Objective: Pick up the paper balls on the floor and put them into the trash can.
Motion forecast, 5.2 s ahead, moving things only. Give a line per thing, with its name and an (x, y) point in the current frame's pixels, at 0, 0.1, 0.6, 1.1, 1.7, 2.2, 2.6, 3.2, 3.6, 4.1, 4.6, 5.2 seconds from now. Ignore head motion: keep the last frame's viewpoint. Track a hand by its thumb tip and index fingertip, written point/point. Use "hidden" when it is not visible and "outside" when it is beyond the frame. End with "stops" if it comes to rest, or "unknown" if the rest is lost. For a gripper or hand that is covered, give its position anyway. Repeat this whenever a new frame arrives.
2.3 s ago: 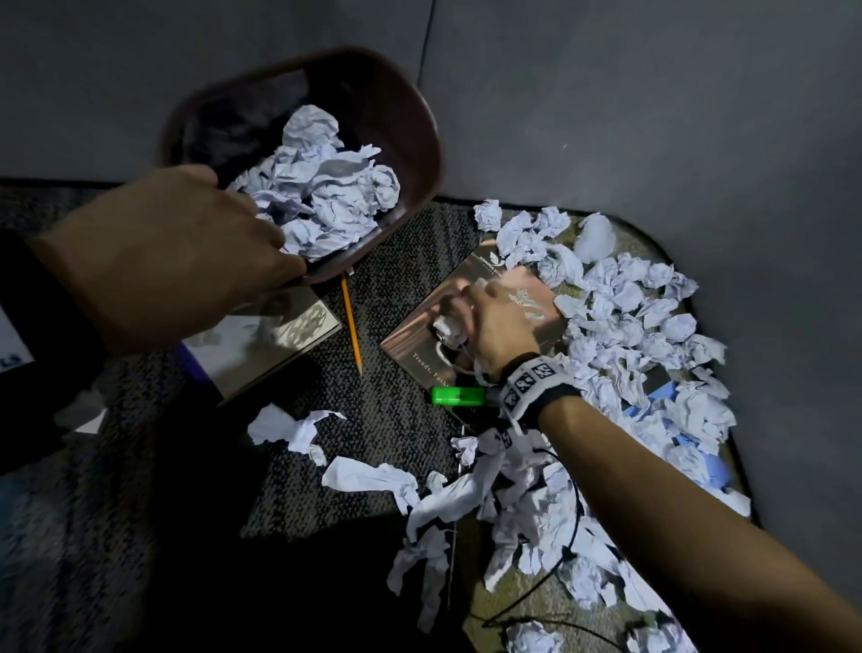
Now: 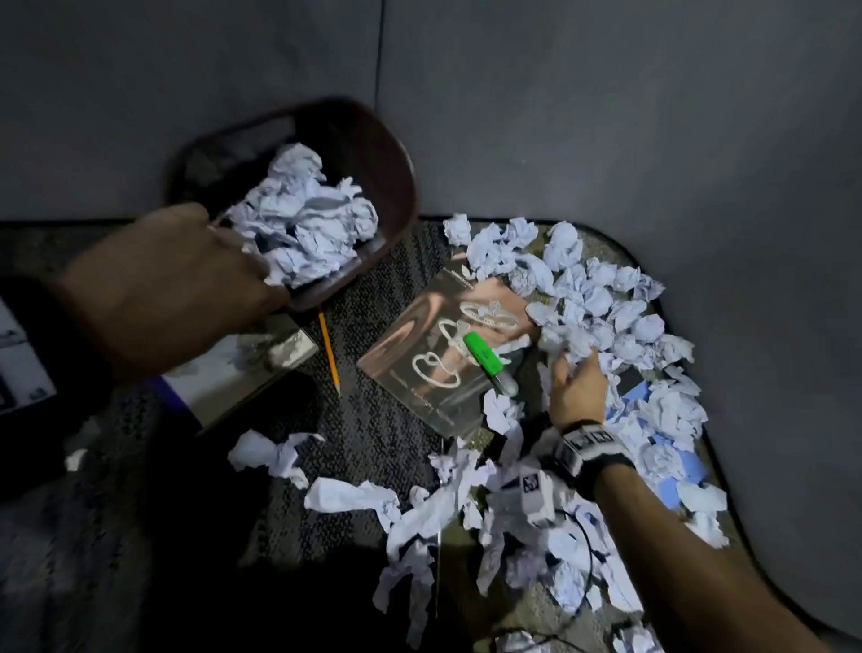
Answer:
brown trash can: hidden (297, 201) (260, 223) (259, 267) (253, 263) (245, 247) (221, 228) (179, 215) (147, 209) (153, 201) (106, 205) (136, 210)
handful of crumpled white paper: hidden (601, 332) (277, 185) (278, 259) (258, 273) hidden hidden hidden hidden hidden hidden hidden
thin white paper strip: hidden hidden hidden hidden hidden (318, 364) (332, 349) hidden hidden hidden hidden hidden
tiny white paper scrap: hidden hidden hidden hidden hidden hidden (299, 291) (299, 291) (299, 291) (321, 281) (191, 202) (278, 278)

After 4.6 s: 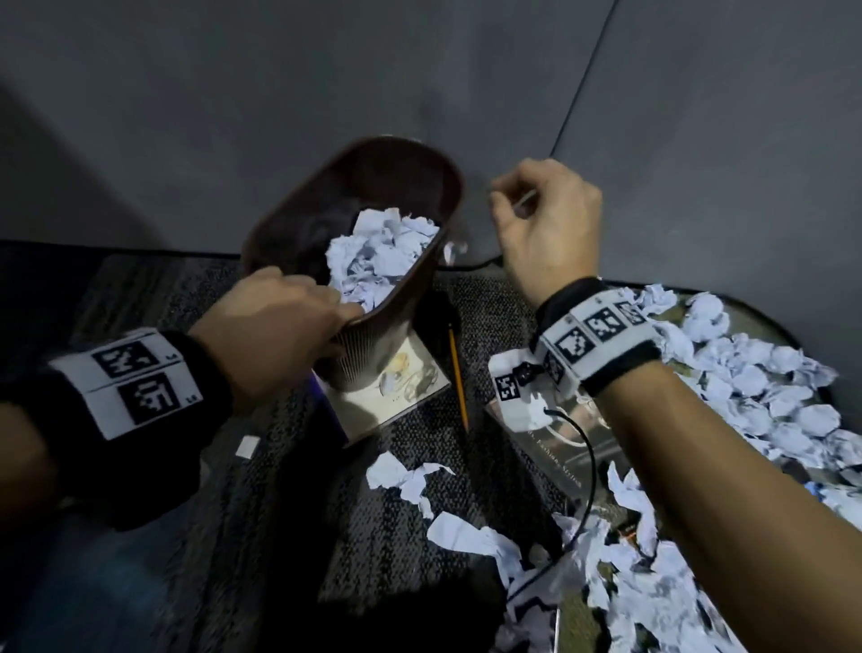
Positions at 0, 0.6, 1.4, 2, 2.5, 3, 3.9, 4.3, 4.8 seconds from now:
brown trash can: (358, 249) (373, 254) (381, 247) (397, 267) (389, 263) (380, 257) (435, 360) (468, 375) (499, 402)
tiny white paper scrap: (453, 250) (439, 319) (482, 121) hidden hidden hidden hidden hidden hidden
twisted white paper piece: (404, 479) (404, 479) (404, 479) (404, 479) (393, 432) (401, 434) (490, 483) (459, 261) (455, 384)
left hand: (338, 339)/(354, 333) (326, 352)/(355, 343) (339, 350)/(372, 344) (374, 378)/(371, 362) (349, 359)/(347, 360) (351, 349)/(346, 346) (307, 461)/(329, 464) (303, 449)/(338, 461) (372, 488)/(367, 494)
right hand: (497, 190)/(491, 195) (445, 325)/(440, 303) (483, 118)/(490, 135) (402, 518)/(396, 434) (407, 405)/(411, 381) (423, 408)/(420, 398) (513, 514)/(511, 497) (447, 308)/(469, 304) (437, 445)/(438, 452)

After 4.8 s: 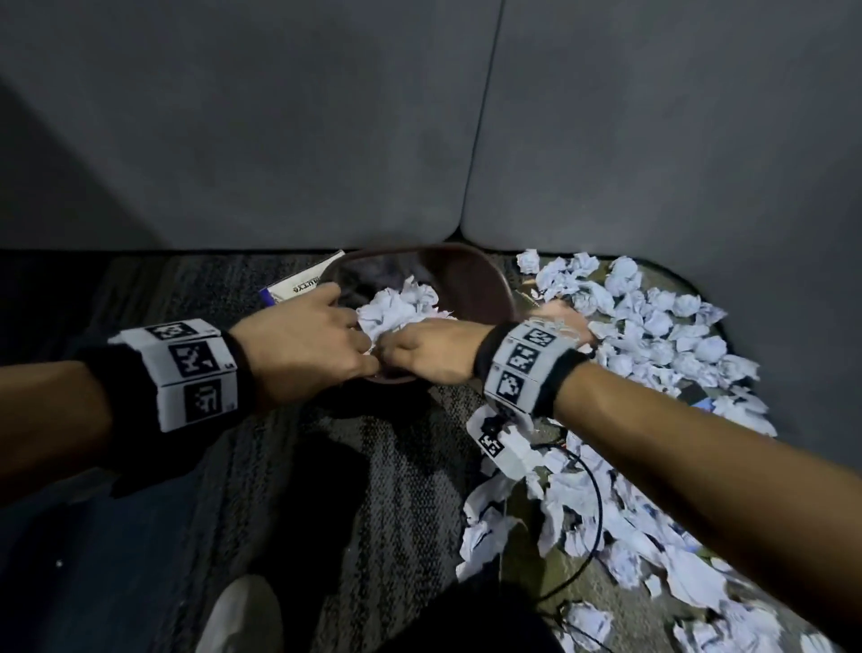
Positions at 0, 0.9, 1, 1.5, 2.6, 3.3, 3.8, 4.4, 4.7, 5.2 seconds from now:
brown trash can: (418, 310) (414, 331) (413, 333) (431, 338) (421, 329) (415, 332) (421, 324) (478, 344) (510, 359) (515, 359)
bunch of long white paper strips: (488, 518) (488, 518) (488, 518) (484, 517) (543, 356) (416, 349) (413, 339) hidden hidden hidden
left hand: (335, 365)/(334, 377) (349, 383)/(347, 401) (338, 397)/(347, 410) (358, 410)/(372, 415) (363, 409)/(366, 418) (357, 395)/(357, 411) (369, 396)/(368, 400) (423, 435)/(415, 436) (452, 445)/(437, 440) (464, 451)/(450, 446)
right hand: (385, 354)/(390, 365) (436, 313)/(417, 313) (511, 312)/(489, 303) (480, 551)/(469, 443) (551, 368)/(547, 353) (422, 359)/(374, 316) (422, 352)/(427, 368) (553, 545)/(583, 456) (530, 524)/(560, 454) (583, 480)/(578, 462)

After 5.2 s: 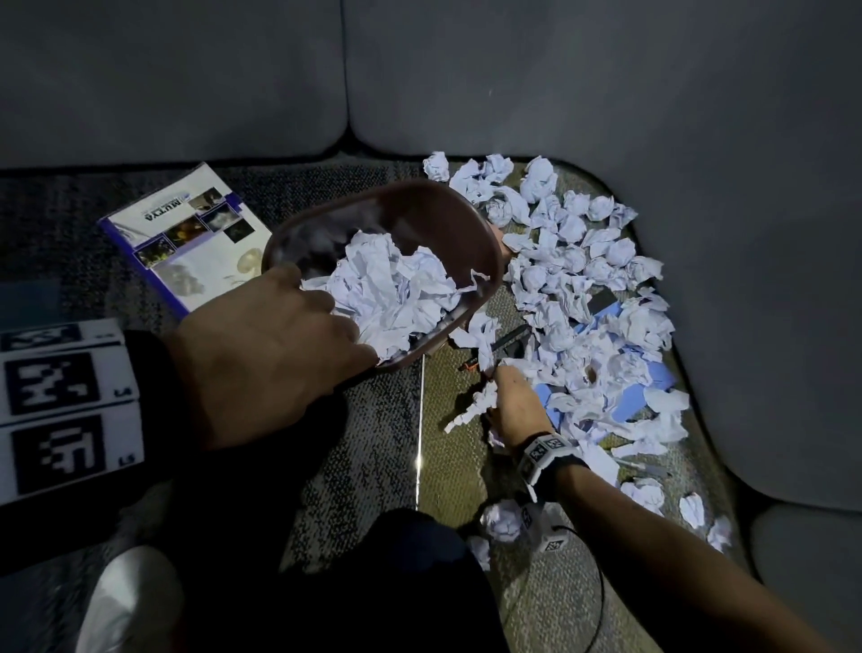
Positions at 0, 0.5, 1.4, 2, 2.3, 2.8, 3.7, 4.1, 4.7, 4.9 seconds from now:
brown trash can: (385, 276) (363, 280) (371, 287) (368, 279) (383, 273) (476, 274) (459, 282) (455, 285) (455, 282) (452, 272)
large handful of crumpled white paper: (488, 401) (445, 154) (376, 296) (365, 291) (400, 292) hidden hidden hidden hidden hidden
bunch of white paper balls: (498, 524) (498, 524) (498, 524) (498, 524) (498, 524) (498, 530) (500, 417) (503, 410) (461, 299) (463, 288)
left hand: (326, 391)/(317, 387) (316, 392)/(314, 397) (322, 351)/(345, 354) (329, 348)/(344, 354) (303, 379)/(324, 372) (418, 377)/(440, 350) (413, 386)/(436, 357) (417, 383)/(439, 359) (399, 381)/(414, 364) (336, 391)/(378, 365)
right hand: (498, 394)/(493, 377) (452, 187)/(432, 156) (398, 274)/(357, 240) (414, 346)/(413, 349) (465, 247)/(451, 249) (486, 562)/(482, 466) (484, 431)/(496, 405) (487, 423)/(498, 402) (443, 341)/(425, 266) (497, 264)/(471, 236)

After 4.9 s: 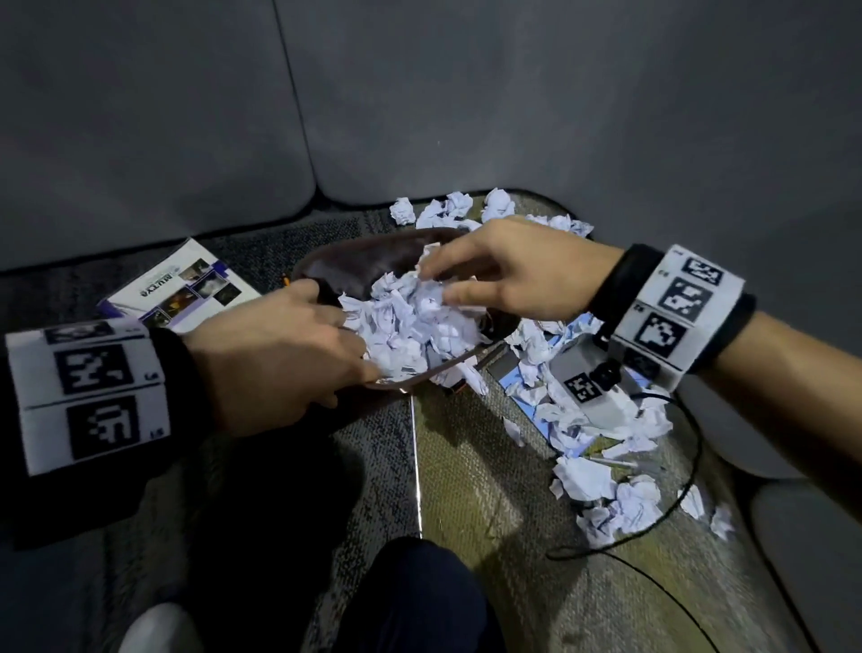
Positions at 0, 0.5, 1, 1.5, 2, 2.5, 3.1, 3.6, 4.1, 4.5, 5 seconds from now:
brown trash can: (401, 310) (376, 227) (368, 229) (383, 225) (390, 234) (386, 232) (388, 234) (379, 240) (381, 246) (378, 235) (382, 232)
bunch of crumpled white paper scraps: (463, 374) (463, 374) (463, 374) (436, 349) (434, 346) (423, 321) (487, 159) (371, 233) (377, 251) hidden hidden
left hand: (311, 429)/(343, 401) (281, 312)/(313, 313) (335, 298)/(351, 279) (372, 297)/(380, 286) (388, 309)/(389, 302) (387, 310)/(388, 305) (378, 304)/(390, 300) (372, 304)/(388, 304) (370, 307)/(384, 309) (372, 310)/(386, 303) (388, 310)/(389, 307)
right hand: (437, 298)/(416, 276) (509, 204)/(482, 204) (476, 395)/(492, 378) (416, 375)/(471, 334) (461, 377)/(451, 354) (427, 348)/(405, 314) (477, 161)/(471, 167) (365, 253)/(377, 264) (351, 228)/(357, 235) (503, 219)/(503, 223) (492, 321)/(460, 275)

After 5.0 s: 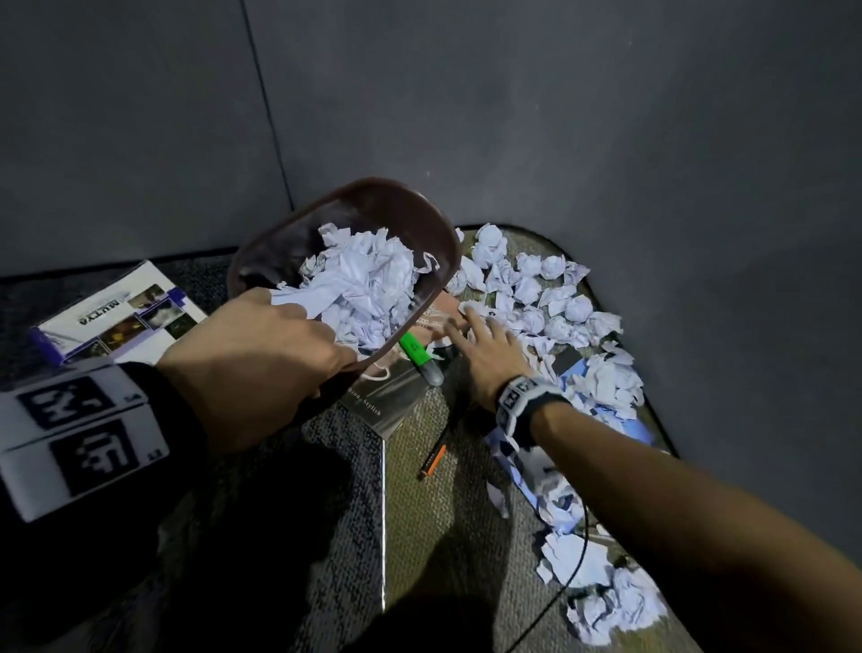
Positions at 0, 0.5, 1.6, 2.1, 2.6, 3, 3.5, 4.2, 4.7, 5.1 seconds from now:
brown trash can: (346, 280) (363, 278) (382, 274) (360, 275) (357, 281) (357, 286) (358, 277) (333, 273) (364, 290) (361, 285)
clump of crumpled white paper: (501, 330) (500, 332) (516, 303) (376, 275) (365, 281) (364, 274) (357, 276) (315, 264) (350, 277) (357, 278)
left hand: (347, 377)/(351, 370) (323, 398)/(330, 391) (371, 356)/(377, 367) (331, 353)/(351, 354) (324, 352)/(340, 363) (335, 359)/(348, 360) (312, 358)/(345, 353) (309, 355)/(337, 351) (343, 363)/(368, 360) (339, 358)/(354, 362)
right hand: (479, 371)/(445, 318) (468, 366)/(475, 339) (509, 327)/(518, 310) (377, 290)/(377, 279) (381, 292)/(386, 297) (401, 218)/(395, 207) (411, 306)/(411, 302) (369, 236)/(336, 250) (372, 330)/(366, 335) (382, 260)/(353, 238)

